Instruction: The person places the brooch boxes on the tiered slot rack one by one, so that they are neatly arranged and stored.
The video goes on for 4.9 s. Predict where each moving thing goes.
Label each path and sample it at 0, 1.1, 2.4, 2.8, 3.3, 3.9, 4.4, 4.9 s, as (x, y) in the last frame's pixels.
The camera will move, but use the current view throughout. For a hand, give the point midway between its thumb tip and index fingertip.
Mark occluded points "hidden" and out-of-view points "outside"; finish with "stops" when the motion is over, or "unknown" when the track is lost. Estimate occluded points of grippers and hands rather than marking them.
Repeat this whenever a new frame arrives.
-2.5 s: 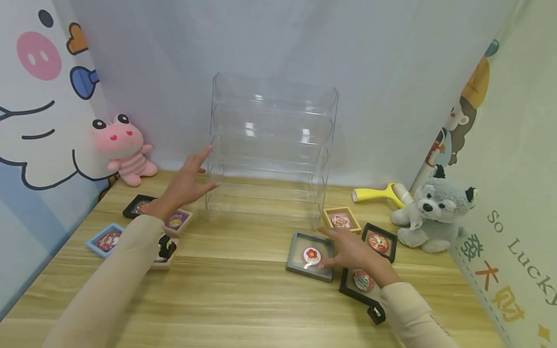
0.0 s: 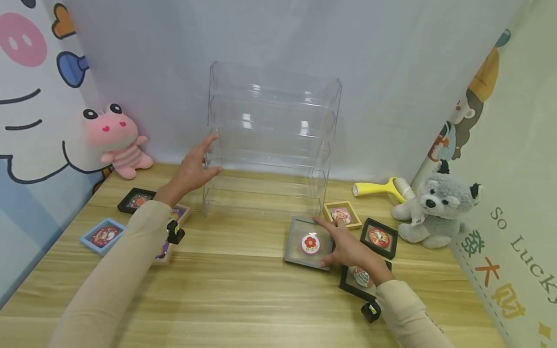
gray brooch box with red flower badge: (310, 244) (309, 244) (320, 150) (313, 126) (309, 106) (301, 98) (298, 103) (301, 111)
right hand: (310, 236) (314, 230) (332, 141) (326, 117) (320, 99) (311, 89) (307, 93) (309, 102)

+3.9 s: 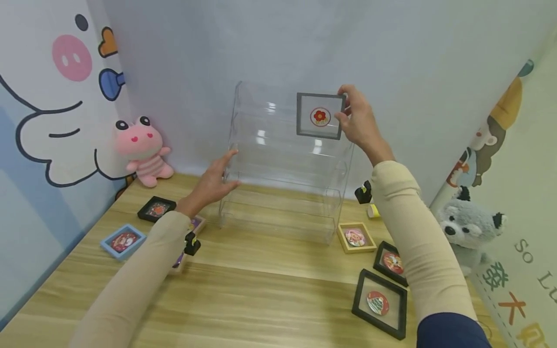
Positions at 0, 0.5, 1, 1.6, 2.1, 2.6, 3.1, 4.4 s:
gray brooch box with red flower badge: (320, 116) (317, 121) (320, 129) stops
right hand: (331, 108) (326, 112) (328, 121) (330, 124) (330, 122) (346, 133) (363, 185) (387, 273)

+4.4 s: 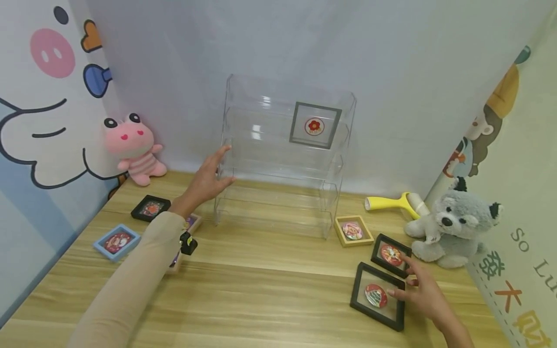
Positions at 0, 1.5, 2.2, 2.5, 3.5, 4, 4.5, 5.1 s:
large black brooch box with Christmas tree badge: (378, 296) (376, 292) (371, 287) (368, 285) (344, 231) (327, 200) (308, 174) (288, 133)
right hand: (384, 266) (381, 280) (377, 275) (374, 272) (353, 218) (337, 191) (319, 164) (301, 126)

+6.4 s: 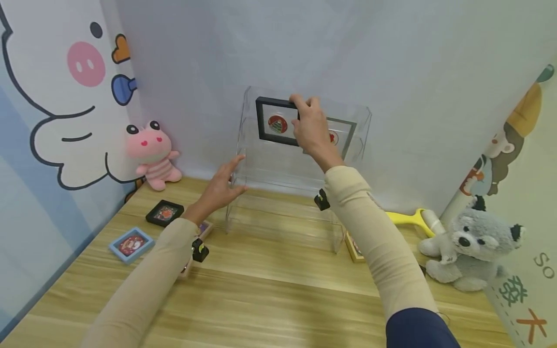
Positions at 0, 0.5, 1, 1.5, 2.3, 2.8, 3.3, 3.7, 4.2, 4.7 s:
right hand: (287, 113) (282, 118) (285, 118) (298, 121) (366, 189) (362, 225) (355, 237) stops

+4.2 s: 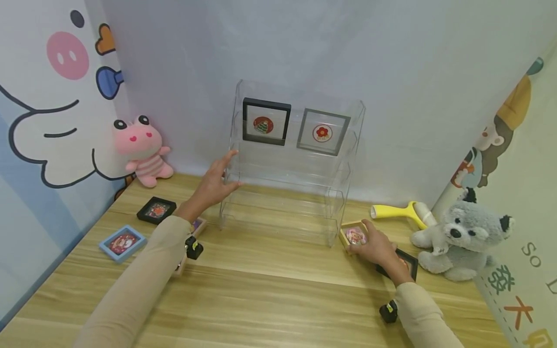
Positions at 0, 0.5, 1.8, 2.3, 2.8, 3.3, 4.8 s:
yellow brooch box with pink badge: (356, 236) (355, 233) (359, 229) (368, 219) (373, 198) (348, 177) (267, 156)
right hand: (347, 228) (347, 228) (357, 225) (370, 216) (374, 197) (350, 174) (273, 151)

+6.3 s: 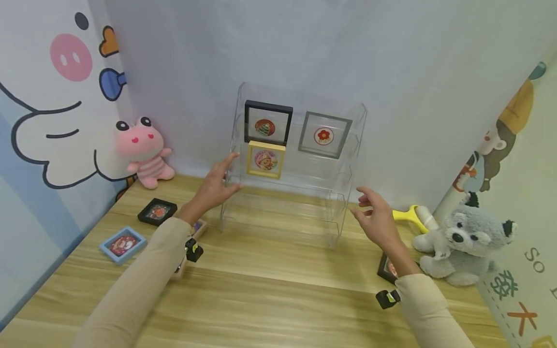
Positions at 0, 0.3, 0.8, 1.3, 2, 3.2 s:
small black brooch box with orange-red badge: (394, 270) (394, 270) (394, 270) (398, 268) (396, 268) (391, 256)
right hand: (346, 197) (365, 214) (382, 244) (384, 257) (384, 255) (382, 250)

